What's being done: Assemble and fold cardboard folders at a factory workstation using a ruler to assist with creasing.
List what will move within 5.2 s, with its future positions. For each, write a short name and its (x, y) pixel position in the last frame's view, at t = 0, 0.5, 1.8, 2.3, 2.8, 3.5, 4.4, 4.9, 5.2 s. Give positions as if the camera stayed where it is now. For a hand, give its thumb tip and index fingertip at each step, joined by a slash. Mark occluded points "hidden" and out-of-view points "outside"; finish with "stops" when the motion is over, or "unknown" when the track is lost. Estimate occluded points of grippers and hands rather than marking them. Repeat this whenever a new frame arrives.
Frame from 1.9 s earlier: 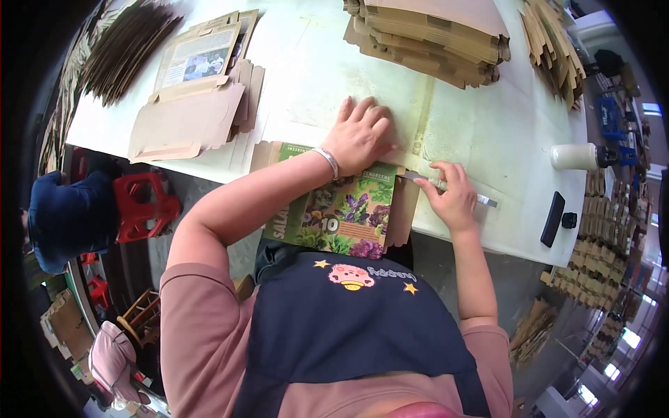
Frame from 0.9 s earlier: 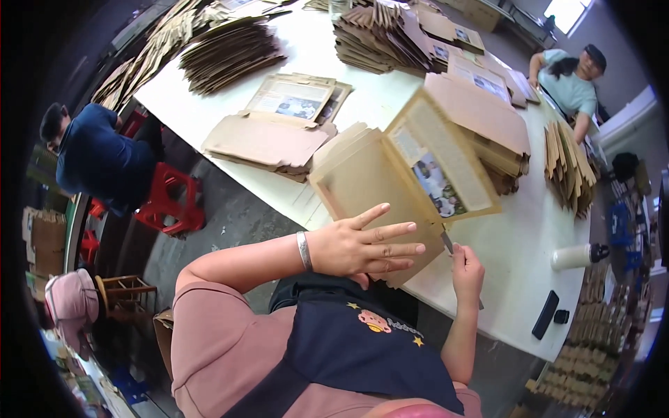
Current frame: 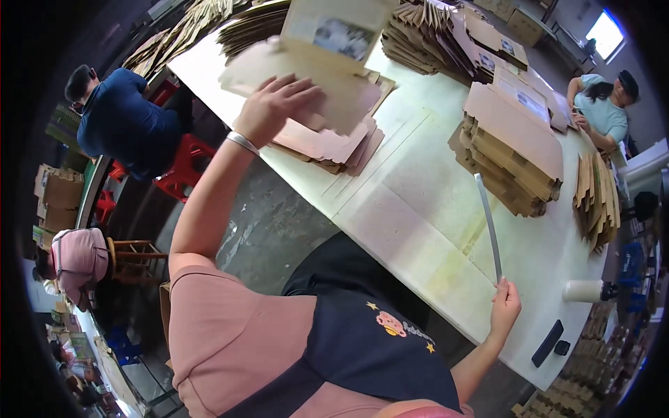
long metal ruler: (493, 238) (484, 248) (486, 258) (478, 258) (476, 256) (487, 257) (477, 303) (450, 288) (453, 294)
printed cardboard folder: (314, 68) (308, 109) (317, 109) (321, 114) stops
printed cardboard folder: (514, 118) (514, 118) (514, 118) (514, 118) (510, 122) (405, 206) (406, 211) stops
left hand: (299, 106)/(321, 90) (294, 161)/(303, 123) (333, 112)/(329, 95) (390, 99)/(400, 74) (496, 161)/(512, 147) (365, 272)/(389, 269) (421, 241)/(439, 221) (425, 242)/(442, 220) (422, 266)/(430, 237)
right hand: (504, 279)/(496, 287) (493, 279)/(491, 283) (491, 282)/(490, 288) (484, 272)/(482, 281) (481, 271)/(479, 279) (491, 276)/(490, 280) (511, 316)/(516, 318) (459, 292)/(469, 284) (464, 300)/(473, 295)

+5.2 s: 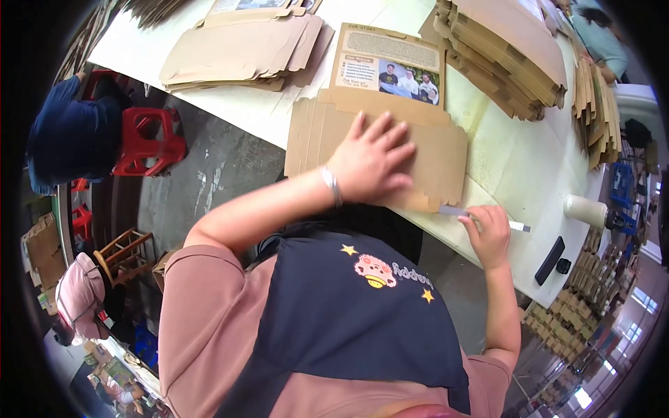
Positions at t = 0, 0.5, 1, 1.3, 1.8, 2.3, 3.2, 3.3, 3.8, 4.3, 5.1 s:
long metal ruler: (447, 210) (435, 205) (496, 223) (486, 235) (474, 221) (448, 192) (442, 188) (443, 191) (447, 186) (447, 186) (463, 157)
printed cardboard folder: (382, 120) (379, 122) (382, 150) (386, 153) (385, 158) (385, 156) (384, 155) (385, 154) (363, 189) (360, 190) (420, 78)
left hand: (406, 181)/(411, 145) (405, 187)/(412, 140) (372, 219)/(394, 177) (382, 173)/(408, 113) (379, 182)/(404, 122) (382, 185)/(413, 129) (376, 53)/(366, 44) (342, 38)/(359, 46) (395, 158)/(374, 147) (429, 150)/(444, 119) (355, 149)/(388, 128)
right hand: (460, 217)/(471, 211) (452, 208)/(457, 225) (519, 260)/(519, 249) (510, 268)/(512, 255) (496, 250)/(497, 236) (459, 206)/(458, 192) (455, 203)/(461, 201) (457, 202)/(462, 203) (452, 196)/(466, 192) (451, 193)/(465, 191) (474, 181)/(467, 190)

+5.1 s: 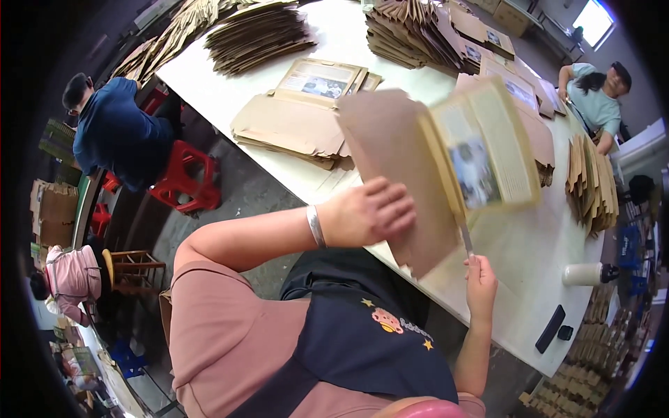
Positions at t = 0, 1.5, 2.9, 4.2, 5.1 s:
long metal ruler: (466, 238) (470, 254) (476, 324) (434, 299) (494, 314)
printed cardboard folder: (434, 172) (301, 108) stops
printed cardboard folder: (517, 102) (528, 120) hidden (421, 211) (422, 233)
left hand: (382, 223)/(408, 209) (484, 143)/(494, 126) unknown
right hand: (475, 258)/(469, 266) (476, 273)/(478, 277) (497, 333)/(502, 335) (452, 299)/(454, 312) (517, 338)/(519, 326)

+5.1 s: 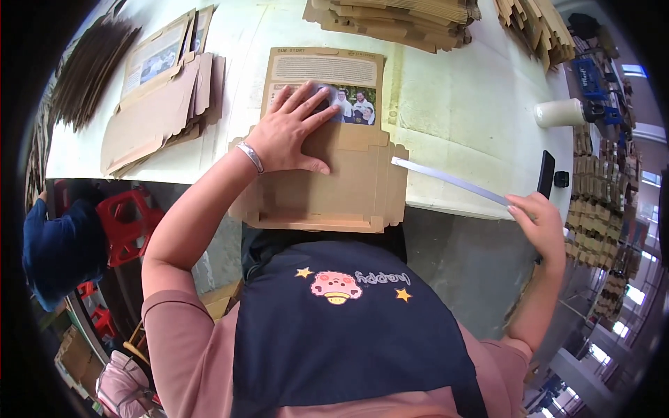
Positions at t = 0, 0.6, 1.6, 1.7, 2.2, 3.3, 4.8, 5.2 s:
long metal ruler: (476, 189) (437, 163) (405, 150) (404, 153) (402, 142) (421, 139) (419, 120) (417, 123)
printed cardboard folder: (322, 146) (320, 146) (321, 150) (323, 148) (312, 183) (325, 96) (151, 95) (146, 101)
left hand: (326, 170)/(336, 103) (328, 176)/(340, 112) (329, 164)/(338, 110) (318, 122)/(308, 78) (296, 129)/(286, 147) (342, 228)/(363, 217) (187, 88)/(172, 68) (374, 9)/outside
right hand: (514, 210)/(511, 196) (474, 178)/(476, 169) (421, 161)/(427, 156) (418, 162)/(422, 155) (408, 149)/(420, 135) (433, 146)/(433, 150) (437, 144)/(439, 145) (434, 144)/(437, 145)

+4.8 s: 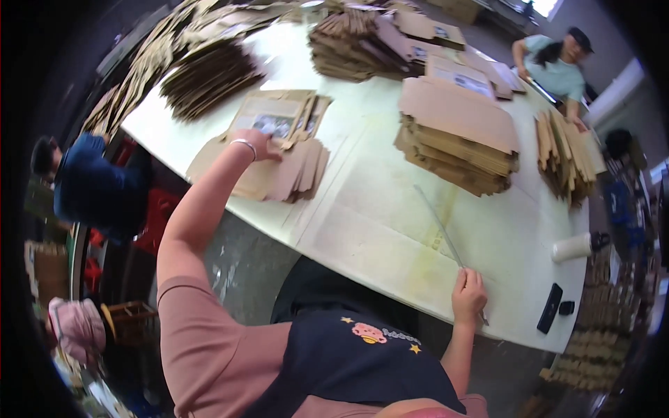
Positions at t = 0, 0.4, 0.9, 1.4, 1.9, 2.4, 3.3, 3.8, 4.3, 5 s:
long metal ruler: (453, 249) (451, 251) (466, 259) (465, 250) (479, 293) (437, 287) (419, 290) (444, 301) (478, 299) (455, 284)
printed cardboard folder: (458, 102) (459, 103) (410, 146) (370, 226) (371, 224) (372, 224) (367, 227) (370, 224) (375, 250) hidden
left hand: (284, 156)/(277, 130) (443, 153)/(457, 121) (395, 211)/(414, 198) (348, 293)/(364, 281) (390, 250)/(407, 225) (392, 255)/(408, 225) (393, 275)/(391, 240) (382, 283)/(392, 254) (379, 264)/(391, 215) unknown
right hand: (462, 270)/(463, 272) (460, 270)/(461, 271) (465, 270)/(467, 270) (470, 272)/(473, 270) (506, 301)/(512, 304) (454, 286)/(462, 283) (438, 290)/(443, 300) (470, 305)/(475, 309) (510, 317)/(513, 314) (479, 301)/(485, 300)

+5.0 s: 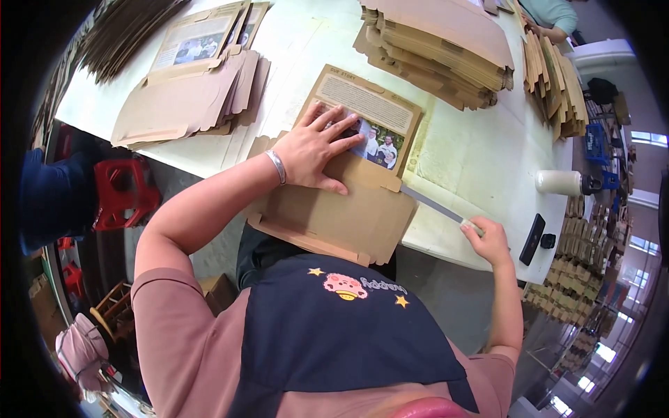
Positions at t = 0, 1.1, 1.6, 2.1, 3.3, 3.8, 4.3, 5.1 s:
long metal ruler: (434, 206) (408, 193) (405, 187) (405, 186) (418, 146) (431, 167) (425, 169) (448, 180)
printed cardboard folder: hidden (340, 174) (323, 206) (332, 204) (154, 61) (162, 86) (182, 76) (176, 72)
printed cardboard folder: (441, 23) (441, 23) (441, 23) (441, 23) (441, 23) (441, 23) (441, 23) (383, 79)
right hand: (463, 227)/(468, 226) (418, 207)/(424, 200) (411, 195)/(421, 190) (407, 193)/(418, 188) (445, 188)/(441, 189) (449, 199)/(449, 200) (444, 197)/(444, 200) (447, 196)/(449, 196)

